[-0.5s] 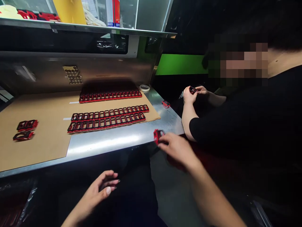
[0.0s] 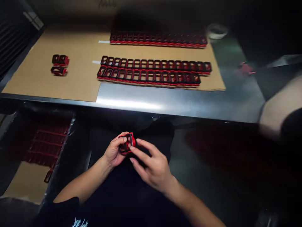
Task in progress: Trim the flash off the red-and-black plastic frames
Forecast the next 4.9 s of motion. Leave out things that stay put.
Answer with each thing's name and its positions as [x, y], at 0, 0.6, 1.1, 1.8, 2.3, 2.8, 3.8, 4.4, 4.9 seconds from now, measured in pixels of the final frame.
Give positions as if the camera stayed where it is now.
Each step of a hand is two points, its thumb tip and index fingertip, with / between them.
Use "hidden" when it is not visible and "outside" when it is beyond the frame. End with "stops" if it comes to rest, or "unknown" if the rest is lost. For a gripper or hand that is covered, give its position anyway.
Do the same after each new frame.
red-and-black plastic frame: [131, 142] [129, 153] [134, 152] [132, 152] [129, 148] [129, 150] [132, 154] [135, 154] [134, 150]
red-and-black plastic frame: [123, 148] [120, 147] [123, 156] [119, 153] [119, 157] [119, 156] [120, 162] [125, 156] [125, 155]
left hand: [128, 139]/[128, 135] [126, 148]/[129, 141] [133, 160]/[132, 152] [125, 155]/[130, 144] [132, 162]/[126, 138] [131, 161]/[126, 139] [126, 160]/[118, 156] [138, 166]/[127, 136] [136, 159]/[134, 139]
right hand: [132, 159]/[129, 143] [127, 165]/[125, 140] [131, 163]/[132, 140] [133, 157]/[133, 159] [129, 158]/[125, 161] [135, 157]/[130, 152] [132, 160]/[129, 148] [139, 152]/[132, 152] [136, 145]/[134, 147]

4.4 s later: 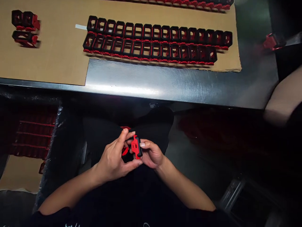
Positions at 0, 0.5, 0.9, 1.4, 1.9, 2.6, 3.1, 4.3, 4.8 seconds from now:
red-and-black plastic frame: [136, 147] [135, 142] [131, 145] [128, 150] [128, 150] [128, 151] [129, 151] [131, 150] [130, 149]
red-and-black plastic frame: [125, 151] [125, 147] [121, 149] [119, 154] stops
left hand: [139, 159]/[127, 127] [136, 152]/[134, 130] [129, 160]/[134, 133] [133, 163]/[124, 139] [134, 160]/[125, 142] [134, 161]/[126, 141] [134, 162]/[126, 141] [136, 160]/[128, 140] [136, 161]/[125, 139]
right hand: [140, 144]/[132, 144] [138, 138]/[134, 138] [138, 148]/[129, 150] [133, 150]/[130, 149] [132, 148]/[128, 149] [134, 148]/[128, 150] [135, 150]/[128, 149] [134, 148]/[131, 147] [131, 148]/[131, 148]

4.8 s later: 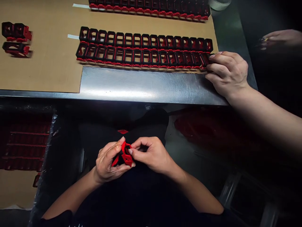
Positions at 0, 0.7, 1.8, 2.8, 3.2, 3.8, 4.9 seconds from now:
red-and-black plastic frame: [116, 161] [113, 153] [119, 154] [119, 156] [118, 156] [117, 156] [113, 155]
left hand: [133, 164]/[121, 144] [131, 164]/[118, 137] [135, 162]/[125, 139] [135, 160]/[126, 140] [134, 161]/[125, 139] [135, 163]/[126, 139] [131, 163]/[120, 136]
right hand: [128, 152]/[128, 152] [132, 132]/[128, 143] [132, 144]/[127, 145] [130, 143]/[127, 147] [133, 144]/[127, 147] [134, 145]/[128, 149] [132, 142]/[126, 145]

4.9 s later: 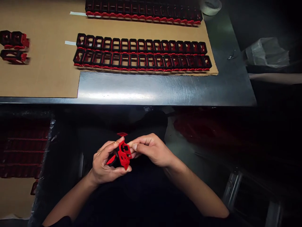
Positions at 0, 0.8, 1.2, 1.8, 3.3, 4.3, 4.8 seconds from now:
red-and-black plastic frame: [124, 155] [122, 151] [121, 149] [123, 147] hidden [25, 191] [25, 191]
red-and-black plastic frame: [112, 160] [114, 155] [115, 154] [117, 150] [32, 178] [133, 142] [130, 141]
left hand: [130, 167]/[119, 141] [129, 170]/[120, 138] [127, 166]/[122, 138] [130, 163]/[123, 136] [37, 160]/[40, 159] [132, 150]/[133, 129] [123, 147]/[127, 130]
right hand: [131, 146]/[125, 150] [131, 137]/[127, 148] [128, 150]/[124, 155] [126, 153]/[128, 152] [113, 153]/[112, 140] [128, 153]/[129, 126] [132, 150]/[130, 152]

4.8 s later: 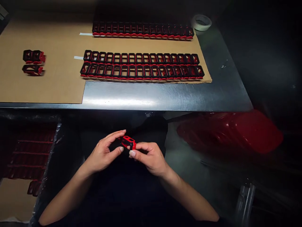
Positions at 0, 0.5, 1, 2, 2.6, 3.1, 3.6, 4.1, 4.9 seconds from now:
red-and-black plastic frame: [128, 143] [126, 149] [125, 149] [129, 154] [124, 148] [120, 156] [120, 155] [121, 151] [0, 184]
left hand: [122, 149]/[126, 133] [129, 160]/[123, 135] [127, 160]/[121, 137] [130, 162]/[114, 145] [125, 163]/[123, 137] [124, 167]/[113, 152] [124, 167]/[114, 151] [126, 164]/[116, 147] [17, 172]/[18, 172]
right hand: [129, 151]/[128, 154] [124, 161]/[121, 163] [136, 152]/[131, 148] [132, 154]/[128, 144] [127, 155]/[123, 152] [125, 155]/[122, 149] [124, 152]/[123, 150] [124, 157]/[122, 147] [114, 158]/[107, 153]

